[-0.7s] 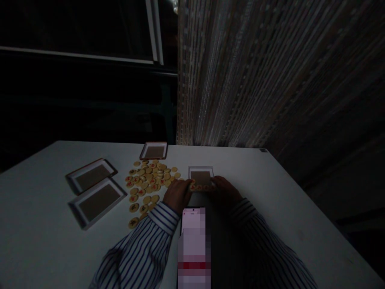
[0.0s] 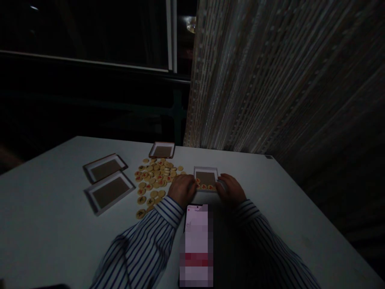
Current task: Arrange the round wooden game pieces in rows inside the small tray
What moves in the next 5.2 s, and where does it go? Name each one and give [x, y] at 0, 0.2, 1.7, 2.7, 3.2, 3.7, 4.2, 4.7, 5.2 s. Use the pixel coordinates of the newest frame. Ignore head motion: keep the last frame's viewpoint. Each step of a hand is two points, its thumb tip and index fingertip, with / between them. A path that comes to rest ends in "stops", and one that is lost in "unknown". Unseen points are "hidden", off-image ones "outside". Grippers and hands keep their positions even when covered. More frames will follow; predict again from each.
left hand: [195, 184]/[195, 181] [197, 185]/[199, 182] [199, 185]/[201, 184] [156, 176]/[157, 173] [161, 187]/[163, 179] [163, 186]/[164, 178] [162, 186]/[164, 180] [162, 178]/[164, 172] [168, 179]/[167, 174]
right hand: [217, 184]/[217, 178] [217, 184]/[216, 180] [217, 186]/[214, 185] [203, 179]/[202, 179] [185, 173]/[183, 172] [183, 180]/[182, 179] stops

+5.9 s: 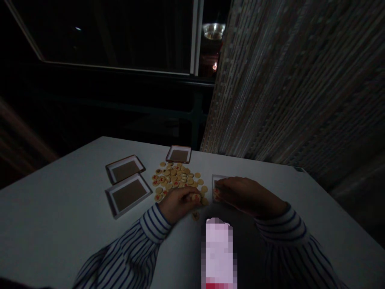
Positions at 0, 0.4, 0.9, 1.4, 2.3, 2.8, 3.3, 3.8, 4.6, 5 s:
round wooden game piece with red character: [195, 197] [185, 166] [208, 152] [214, 158] [223, 168] [225, 175] [225, 187] [224, 190] stops
left hand: [200, 203]/[200, 196] [192, 170]/[189, 163] [214, 154]/[208, 148] [225, 163]/[224, 160] [224, 165]/[225, 164] [220, 170]/[222, 167] [213, 178]/[215, 175] [213, 181]/[216, 179] [212, 184]/[216, 184] [212, 186]/[216, 186]
right hand: [221, 193]/[217, 190] [232, 190]/[225, 180] [236, 188]/[230, 177] [233, 180]/[228, 172] [224, 171]/[221, 166] [226, 177]/[223, 174] [227, 187]/[226, 189] [227, 191]/[225, 191] [227, 192]/[225, 193] [228, 193]/[224, 194]

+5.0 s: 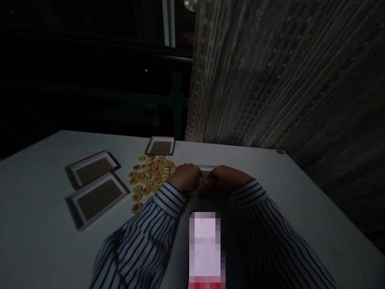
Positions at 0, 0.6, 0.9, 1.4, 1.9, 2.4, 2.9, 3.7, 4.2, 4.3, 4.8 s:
left hand: [197, 178]/[202, 177] [196, 176]/[202, 175] [197, 171]/[199, 171] [196, 161]/[196, 163] [187, 148]/[185, 148] [140, 165]/[140, 164] [126, 184]/[131, 181] [129, 201]/[137, 196] [133, 200]/[138, 197] stops
right hand: [215, 183]/[211, 184] [216, 180]/[211, 181] [218, 172]/[217, 174] [219, 166]/[218, 168] [217, 165]/[217, 168] [204, 167]/[202, 168] [184, 180]/[181, 179] [153, 190]/[156, 194] [155, 191]/[157, 193] stops

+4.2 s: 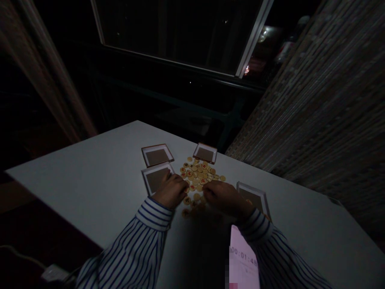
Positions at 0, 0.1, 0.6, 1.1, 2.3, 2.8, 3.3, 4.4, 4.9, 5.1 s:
round wooden game piece with red character: hidden hidden hidden [191, 183] [207, 184] [231, 185] [253, 183] [268, 186] [266, 190] [264, 190]
left hand: [186, 192]/[188, 191] [186, 192]/[189, 190] [187, 190]/[189, 189] [193, 187]/[193, 177] [209, 188]/[210, 181] [234, 189]/[234, 181] [254, 187]/[254, 178] [270, 190]/[272, 180] [267, 191]/[267, 181] [264, 187]/[262, 182]
right hand: [206, 191]/[205, 194] [207, 192]/[205, 194] [209, 192]/[208, 195] [217, 189]/[213, 190] [254, 192]/[247, 186] [267, 192]/[259, 185] [272, 193]/[264, 189] [275, 187]/[269, 186] [270, 189]/[265, 188] [270, 190]/[264, 189]

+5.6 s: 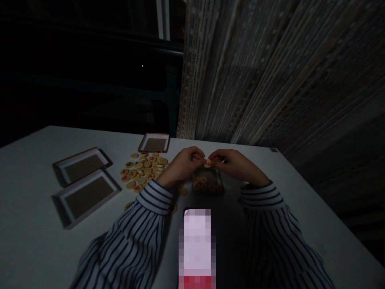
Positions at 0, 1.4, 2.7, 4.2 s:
round wooden game piece with red character: [208, 163] [208, 162] [206, 165] [209, 178]
left hand: [207, 161]/[205, 158] [207, 161]/[209, 159] [205, 164]/[204, 159] [192, 170]/[195, 165]
right hand: [213, 163]/[208, 162] [214, 162]/[208, 160] [205, 169]/[203, 164] [213, 179]/[210, 179]

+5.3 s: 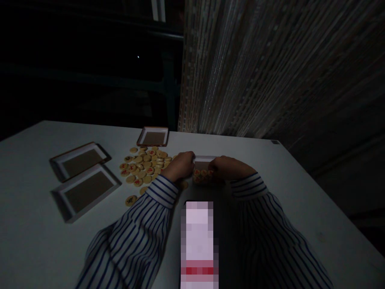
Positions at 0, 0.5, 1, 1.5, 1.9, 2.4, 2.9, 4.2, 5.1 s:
left hand: [192, 163]/[195, 159] [192, 163]/[195, 159] [192, 163]/[195, 158] [192, 163]/[195, 158] [192, 163]/[195, 158] [191, 161]/[194, 157] [187, 147]/[187, 150] [173, 138]/[172, 139] [157, 170]/[160, 167]
right hand: [217, 174]/[211, 174] [218, 173]/[211, 172] [214, 172]/[206, 170] [213, 174]/[206, 172] [216, 168]/[210, 167] [218, 164]/[215, 165] [219, 156]/[218, 157] [218, 151]/[215, 153] [200, 159]/[199, 161]

